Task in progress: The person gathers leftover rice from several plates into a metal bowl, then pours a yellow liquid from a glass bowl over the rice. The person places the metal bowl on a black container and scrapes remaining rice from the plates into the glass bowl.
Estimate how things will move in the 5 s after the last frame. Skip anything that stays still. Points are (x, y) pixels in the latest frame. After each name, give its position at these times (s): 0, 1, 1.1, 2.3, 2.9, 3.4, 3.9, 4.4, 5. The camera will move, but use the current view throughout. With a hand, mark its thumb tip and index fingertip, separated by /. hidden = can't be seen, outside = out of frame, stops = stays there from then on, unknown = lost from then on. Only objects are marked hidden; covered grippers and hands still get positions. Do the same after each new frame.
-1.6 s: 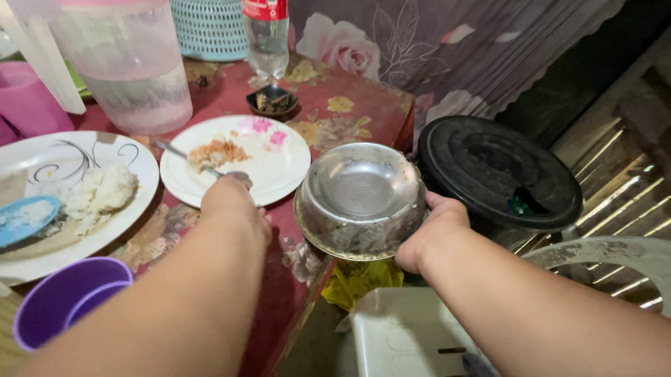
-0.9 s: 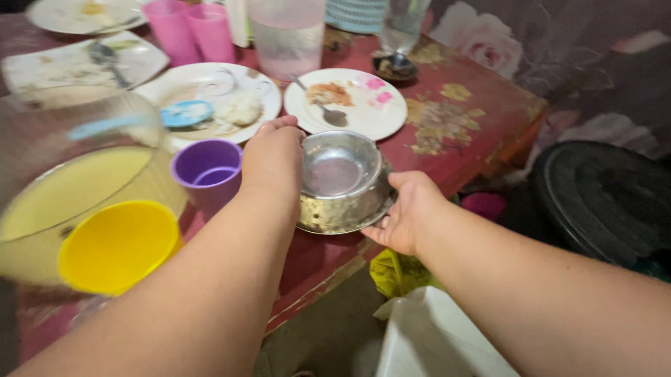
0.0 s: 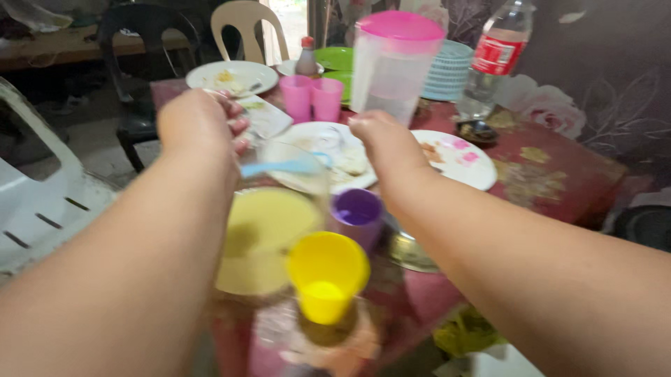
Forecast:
clump of white rice: (351, 162) (351, 162) (351, 162) hidden (406, 141) (431, 145) (444, 172) (446, 182) (444, 201)
left hand: (224, 96)/(233, 94) (319, 101)/(318, 102) (334, 103)/(336, 105) (372, 183)/(377, 169) (414, 122)/(412, 130) (440, 120)/(442, 138) (450, 145)/(452, 166) (450, 159)/(454, 174) (446, 180)/(452, 189)
right hand: (354, 125)/(351, 125) (389, 116)/(387, 122) (393, 116)/(389, 122) (427, 141)/(424, 146) (448, 142)/(447, 148) (469, 147)/(465, 155) (466, 164)/(458, 171) (470, 172)/(459, 178) (447, 173)/(441, 175)

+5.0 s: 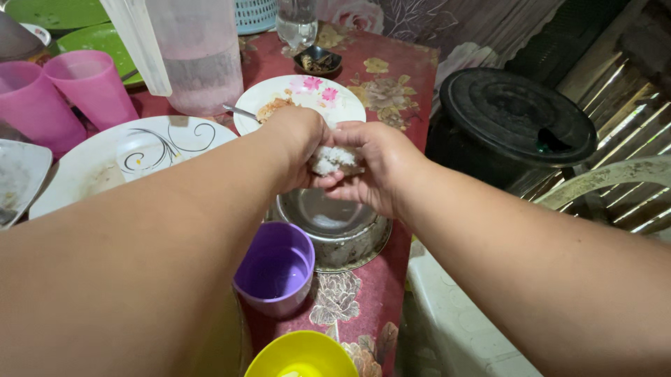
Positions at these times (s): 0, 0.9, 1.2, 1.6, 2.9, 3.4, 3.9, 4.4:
clump of white rice: (335, 160) (335, 173) (329, 177) (327, 171) (334, 182) (339, 176) (333, 184) (328, 186)
left hand: (330, 138)/(339, 145) (302, 151)/(301, 155) (280, 172)/(276, 172) (250, 165)/(243, 164) (328, 166)/(331, 176) (336, 180)/(342, 177) (313, 174)/(315, 186) (305, 191)/(302, 199)
right hand: (334, 134)/(325, 137) (334, 161)/(333, 150) (333, 168)/(327, 170) (332, 165)/(330, 151) (340, 170)/(326, 149) (341, 169)/(332, 149) (345, 162)/(337, 159) (355, 172)/(343, 173)

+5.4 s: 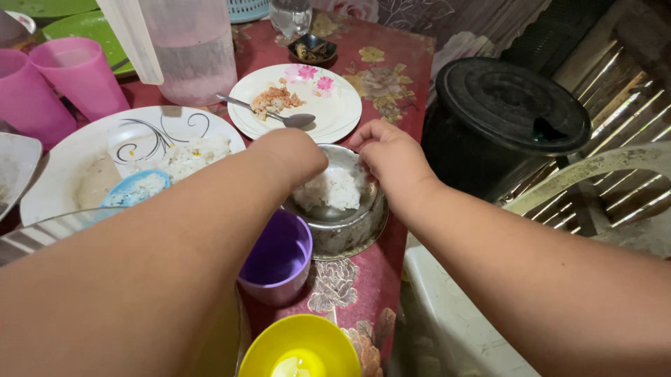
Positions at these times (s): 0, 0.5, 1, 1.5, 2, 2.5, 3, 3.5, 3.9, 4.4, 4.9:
purple plastic cup: (277, 257) (277, 257) (291, 259) (288, 212) outside outside outside outside outside outside outside
left hand: (301, 173)/(305, 174) (271, 189)/(282, 184) (258, 220)/(262, 202) (236, 171)/(229, 168) outside outside outside outside (15, 90)/(16, 90) (9, 53)/(11, 46) (65, 22)/outside
right hand: (362, 159)/(350, 148) (361, 155)/(349, 144) (377, 174)/(367, 168) (395, 171)/(382, 163) (238, 135)/(226, 124) outside outside (1, 101)/(9, 101) (24, 97)/(31, 99) (61, 108)/(70, 106) (94, 108)/(103, 105)

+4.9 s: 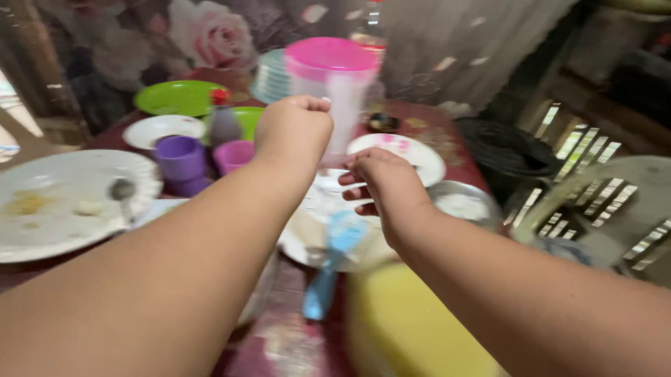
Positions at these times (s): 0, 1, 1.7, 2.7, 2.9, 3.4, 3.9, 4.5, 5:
metal bowl: (461, 207) (461, 207) (447, 212) (446, 225) stops
ribbed glass bowl: (425, 314) (425, 314) (425, 314) (425, 314) (403, 312) (439, 306) (491, 258) (541, 145) (512, 133)
left hand: (319, 122)/(322, 107) (447, 219)/(437, 217) (424, 235)/(415, 235) (337, 320)/(266, 335) (309, 333)/(265, 365) (367, 342)/(350, 335) (384, 276)/(343, 273) (418, 136)/(405, 148) (403, 171)/(401, 171)
right hand: (357, 166)/(348, 166) (493, 186)/(483, 195) (461, 188)/(449, 197) (390, 240)/(385, 247) (385, 239)/(373, 245) (400, 219)/(386, 257) (431, 160)/(398, 200) (539, 95)/(489, 117) (552, 104)/(517, 112)

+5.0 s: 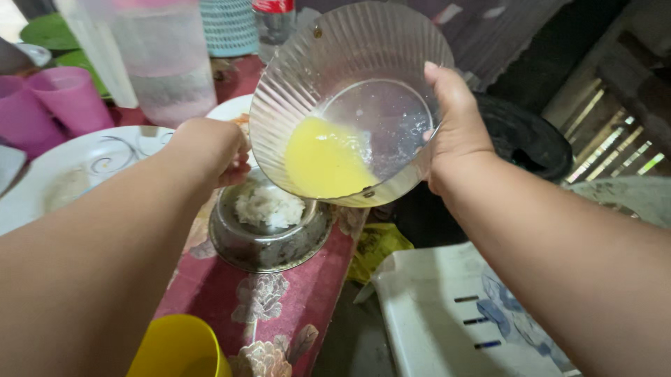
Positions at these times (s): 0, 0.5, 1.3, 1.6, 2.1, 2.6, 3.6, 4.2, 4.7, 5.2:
ribbed glass bowl: (351, 107) (358, 103) (345, 113) (340, 114) (343, 115) (346, 117) (379, 144) (374, 143) stops
clump of white rice: (268, 205) (276, 207) (280, 212) (283, 218) (285, 212) (285, 220) (295, 201) (278, 191) (287, 200) (280, 203)
left hand: (244, 147)/(244, 146) (255, 211)/(263, 199) (261, 208)/(258, 216) (266, 207)/(267, 214) (281, 230)/(280, 186) (275, 217)/(280, 189) (277, 209)/(281, 203) (274, 226)/(293, 220) (280, 219)/(281, 190) (263, 225)/(274, 191)
right hand: (435, 62)/(404, 75) (434, 72)/(427, 65) (405, 77)/(433, 58) (396, 76)/(426, 54) (401, 79)/(430, 59) (407, 80)/(432, 62) (456, 104)/(425, 116) (451, 102)/(425, 110) (450, 103)/(422, 112) (450, 103)/(420, 114)

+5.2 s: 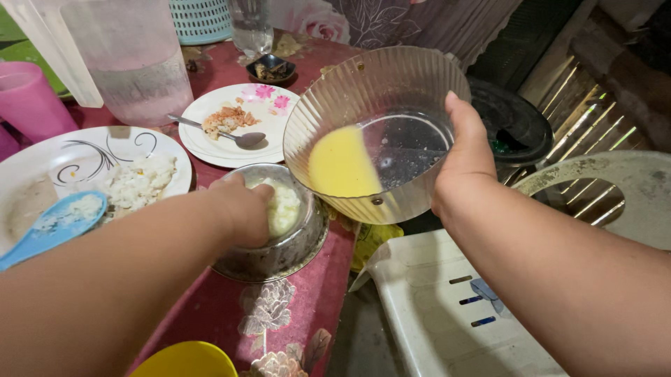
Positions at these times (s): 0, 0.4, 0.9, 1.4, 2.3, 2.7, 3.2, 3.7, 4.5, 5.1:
ribbed glass bowl: (375, 135) (376, 136) (385, 140) (315, 100) outside outside outside outside (60, 282) (49, 260)
clump of white rice: (281, 207) (266, 208) stops
left hand: (260, 229)/(268, 191) (244, 198)/(239, 186) (192, 162)/(187, 163) (165, 58)/(194, 96) unknown
right hand: (458, 94)/(423, 104) (459, 94)/(424, 106) (473, 96)/(432, 103) (442, 1)/(380, 39) outside/(101, 171) (162, 166)/(179, 170) (189, 179)/(212, 171) (347, 145)/(347, 148) (337, 139)/(341, 148) (241, 151)/(240, 161)

